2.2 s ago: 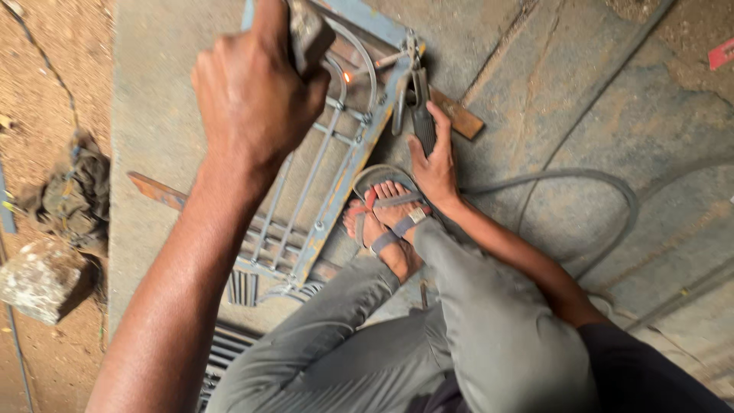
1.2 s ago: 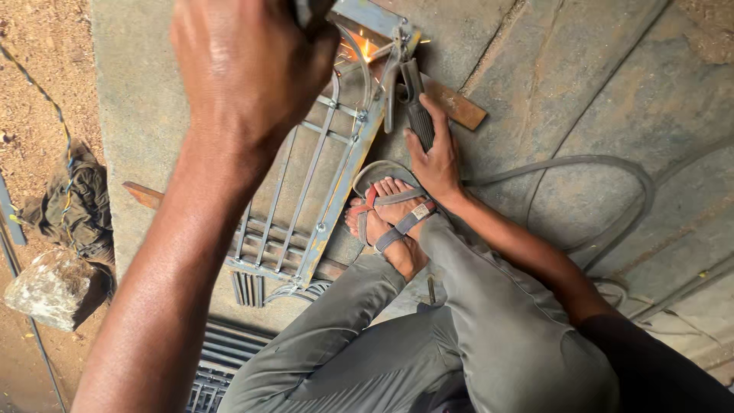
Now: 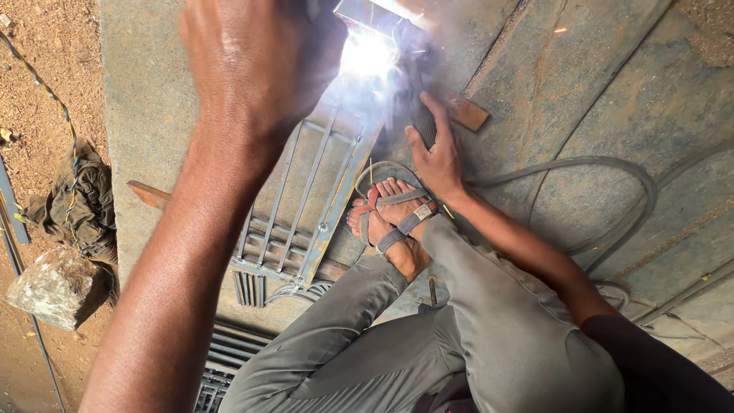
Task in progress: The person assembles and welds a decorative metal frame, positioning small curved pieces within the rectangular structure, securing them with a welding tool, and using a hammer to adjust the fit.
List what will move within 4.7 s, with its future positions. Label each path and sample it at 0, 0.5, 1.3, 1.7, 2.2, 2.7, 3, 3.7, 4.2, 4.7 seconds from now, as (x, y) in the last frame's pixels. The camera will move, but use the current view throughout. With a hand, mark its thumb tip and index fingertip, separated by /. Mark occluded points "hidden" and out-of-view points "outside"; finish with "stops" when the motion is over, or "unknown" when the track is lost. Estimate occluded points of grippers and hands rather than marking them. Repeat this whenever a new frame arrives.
hammer with wooden handle: (319, 9) (262, 21) (217, 275) (245, 263) (250, 260) (252, 260) (253, 259) (252, 260) (253, 262) (274, 326)
welding electrode holder: (419, 106) (445, 72) (394, 40) (356, 3) (327, 15) (323, 14) (327, 11) (342, 51) (344, 46) outside
left hand: (309, 4)/outside (294, 29)/(268, 2) (217, 290)/(193, 281) (244, 286)/(220, 272) (244, 285)/(220, 269) (245, 284)/(223, 269) (246, 282)/(224, 267) (245, 285)/(223, 270) (246, 286)/(225, 272) (270, 348)/(254, 351)
right hand: (411, 131)/(425, 96) (433, 115)/(459, 76) (356, 87)/(319, 71) (297, 23)/(265, 34) (294, 41)/(258, 39) (290, 41)/(255, 39) (295, 38)/(259, 37) (303, 73)/(268, 75) (307, 72)/(265, 75) (387, 149)/(381, 125)

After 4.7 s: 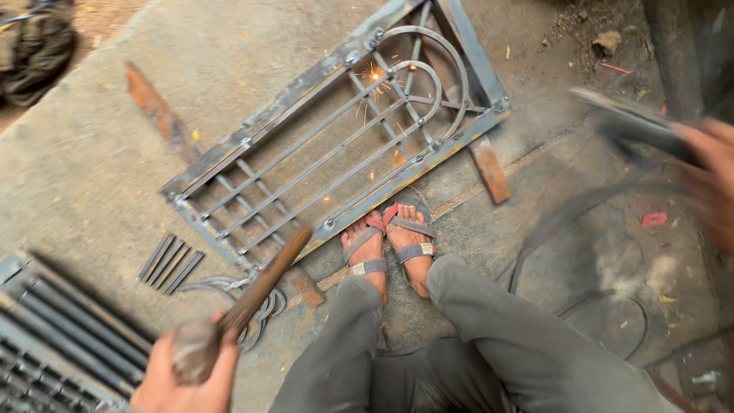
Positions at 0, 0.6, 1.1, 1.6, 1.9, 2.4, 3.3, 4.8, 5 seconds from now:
hammer with wooden handle: (236, 315) outside outside outside stops
welding electrode holder: (642, 126) (575, 205) (467, 157) (529, 184) (574, 204) stops
decorative rectangular metal frame: (342, 138) (342, 138) (342, 138) (342, 138) (342, 138) (309, 191) (321, 188) (314, 260) (312, 303)
left hand: (230, 342)/(205, 338) outside (229, 385)/(205, 399) (241, 358)/(233, 359) (308, 299)/(297, 293) (317, 278)/(308, 253) (323, 269)/(322, 254) (279, 322)/(255, 306) (292, 345)/(267, 328)
right hand: (406, 205)/(410, 185) (486, 171)/(506, 148) (404, 174)/(422, 153) (456, 184)/(471, 159) (393, 254)/(377, 229) (378, 225)/(373, 214) (369, 235)/(364, 226) (342, 266)/(340, 251) (349, 296)/(351, 275)

